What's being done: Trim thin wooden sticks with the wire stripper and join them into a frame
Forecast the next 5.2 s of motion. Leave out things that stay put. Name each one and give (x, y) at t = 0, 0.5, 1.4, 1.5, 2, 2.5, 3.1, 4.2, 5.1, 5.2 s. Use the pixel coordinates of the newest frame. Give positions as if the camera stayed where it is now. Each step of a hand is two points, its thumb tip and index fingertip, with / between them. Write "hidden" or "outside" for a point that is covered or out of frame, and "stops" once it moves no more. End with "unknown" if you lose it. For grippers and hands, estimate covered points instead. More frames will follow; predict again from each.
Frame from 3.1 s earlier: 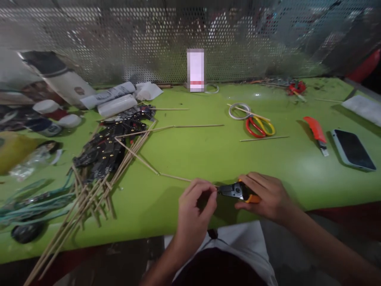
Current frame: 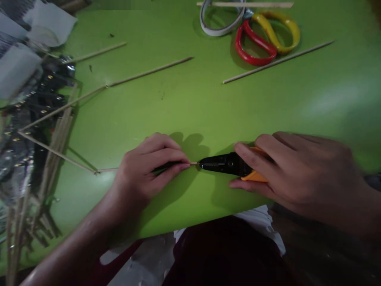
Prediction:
orange-handled wire stripper: (243, 164) (242, 165) (241, 165) (241, 166) (239, 162) (239, 165) (237, 169) (239, 170) (372, 137) outside
jointed wooden stick frame: (60, 153) (51, 155) (44, 159) (46, 159) (51, 158) (48, 157) (44, 156) (34, 166) outside outside
left hand: (187, 162)/(191, 163) (188, 163)/(192, 164) (186, 163)/(191, 163) (186, 163)/(191, 164) (186, 164)/(192, 166) (186, 164)/(191, 165) (187, 161)/(193, 165) (188, 162)/(194, 167) (172, 158)/(177, 156) (173, 159)/(178, 158)
right hand: (237, 181)/(239, 149) (236, 181)/(236, 148) (238, 175)/(242, 148) (237, 175)/(243, 149) (237, 173)/(238, 145) (238, 174)/(241, 147) (235, 177)/(245, 151) (231, 179)/(242, 152) (300, 146)/(300, 127) (314, 133)/(307, 115)

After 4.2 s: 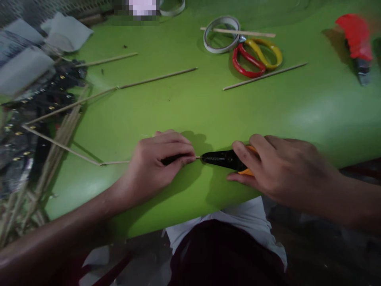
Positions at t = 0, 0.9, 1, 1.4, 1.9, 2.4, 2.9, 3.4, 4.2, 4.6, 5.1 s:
orange-handled wire stripper: (239, 160) (327, 124) (337, 114) (246, 135) (230, 139) (231, 135) (235, 121) (211, 106) stops
jointed wooden stick frame: (63, 146) (10, 149) (9, 151) (18, 145) (22, 142) (23, 142) (23, 149) hidden outside outside outside
left hand: (193, 154)/(199, 159) (180, 149)/(184, 149) (181, 151)/(185, 150) (183, 147)/(189, 144) (182, 145)/(188, 143) (183, 146)/(187, 145) (178, 138)/(178, 143) (140, 127)/(144, 135) (131, 131)/(143, 128) (152, 140)/(163, 144) (158, 151)/(163, 154)
right hand: (231, 171)/(240, 149) (286, 137)/(286, 122) (296, 125)/(290, 113) (237, 149)/(242, 125) (223, 152)/(229, 127) (224, 149)/(231, 123) (225, 134)/(237, 110) (131, 155)/(133, 141) (142, 127)/(138, 122) (171, 136)/(159, 135) (172, 150)/(160, 152)

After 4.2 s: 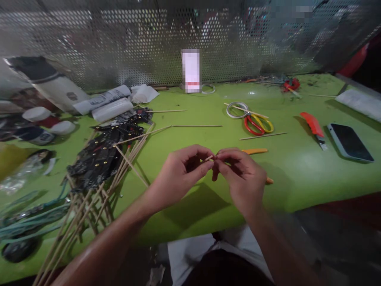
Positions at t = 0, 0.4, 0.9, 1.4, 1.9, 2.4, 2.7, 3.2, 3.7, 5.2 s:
jointed wooden stick frame: (132, 166) (133, 164) (136, 163) (137, 164) (142, 162) (141, 161) (138, 162) (134, 158) (133, 162) (130, 161)
left hand: (214, 163)/(215, 161) (215, 167)/(216, 170) (212, 174)/(214, 175) (217, 175)/(217, 180) (219, 179)/(221, 182) (212, 180)/(215, 185) (211, 178)/(214, 183) (213, 176)/(219, 182) (210, 177)/(213, 181) (205, 173)/(213, 176)
right hand: (218, 162)/(220, 160) (225, 167)/(221, 166) (219, 174)/(216, 174) (219, 177)/(221, 177) (223, 177)/(226, 177) (226, 180)/(223, 181) (224, 178)/(222, 179) (224, 179)/(225, 179) (223, 178)/(221, 179) (220, 173)/(217, 173)

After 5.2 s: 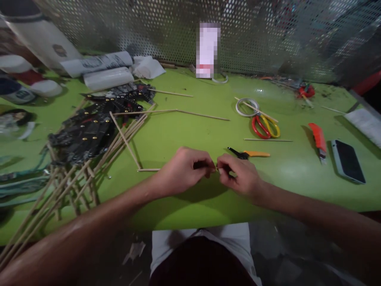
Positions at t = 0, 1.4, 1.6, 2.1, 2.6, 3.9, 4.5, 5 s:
jointed wooden stick frame: (125, 141) (125, 136) (125, 137) (124, 136) (123, 137) (133, 133) stops
left hand: (205, 169)/(214, 173) (205, 169)/(211, 173) (206, 167)/(211, 171) (204, 162)/(210, 168) (205, 162)/(210, 166) (210, 163)/(212, 166) stops
right hand: (221, 171)/(218, 171) (219, 173)/(214, 172) (219, 170)/(214, 169) (212, 167)/(216, 169) (215, 164)/(215, 163) (223, 164)/(223, 159) (224, 166)/(220, 166) (221, 165)/(218, 166)

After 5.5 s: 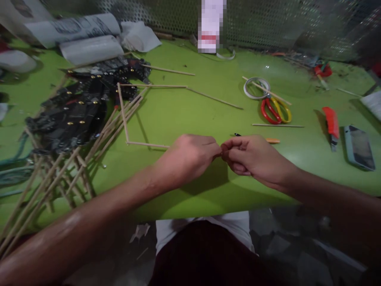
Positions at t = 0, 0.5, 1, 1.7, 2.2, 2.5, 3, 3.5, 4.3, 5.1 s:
jointed wooden stick frame: (123, 114) (124, 115) (132, 113) (129, 114) (121, 113) (122, 110) (125, 107) (125, 107) (130, 103) (130, 105)
left hand: (216, 150)/(217, 158) (220, 150)/(216, 157) (224, 149)/(229, 150) (223, 154)/(222, 156) (222, 156)/(224, 159) (224, 152)/(223, 155) (221, 153)/(223, 153) (222, 149)/(222, 152) (220, 152)/(224, 156) (215, 151)/(215, 155)
right hand: (225, 157)/(223, 156) (222, 151)/(225, 151) (226, 151)/(229, 151) (227, 163)/(230, 159) (232, 160)/(230, 163) (231, 159)/(231, 161) (228, 155)/(228, 154) (223, 154)/(228, 151) (234, 152)/(234, 153) (228, 154)/(227, 151)

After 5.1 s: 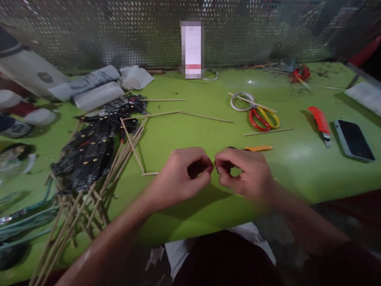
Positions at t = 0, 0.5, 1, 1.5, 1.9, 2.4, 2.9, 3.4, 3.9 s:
jointed wooden stick frame: (132, 146) (131, 147) (129, 145) (129, 141) (132, 138) (135, 137) (136, 138) stops
left hand: (208, 170)/(209, 175) (209, 168)/(213, 172) (210, 168)/(214, 170) (210, 166)/(219, 167) (209, 166)/(215, 168) (208, 167)/(214, 169) (209, 169)/(215, 171) (208, 172)/(217, 175) (208, 172)/(216, 174)
right hand: (221, 171)/(219, 169) (220, 168)/(218, 170) (217, 171)/(218, 171) (220, 170)/(218, 168) (232, 161)/(236, 162) (238, 163)/(239, 160) (220, 174)/(222, 172) stops

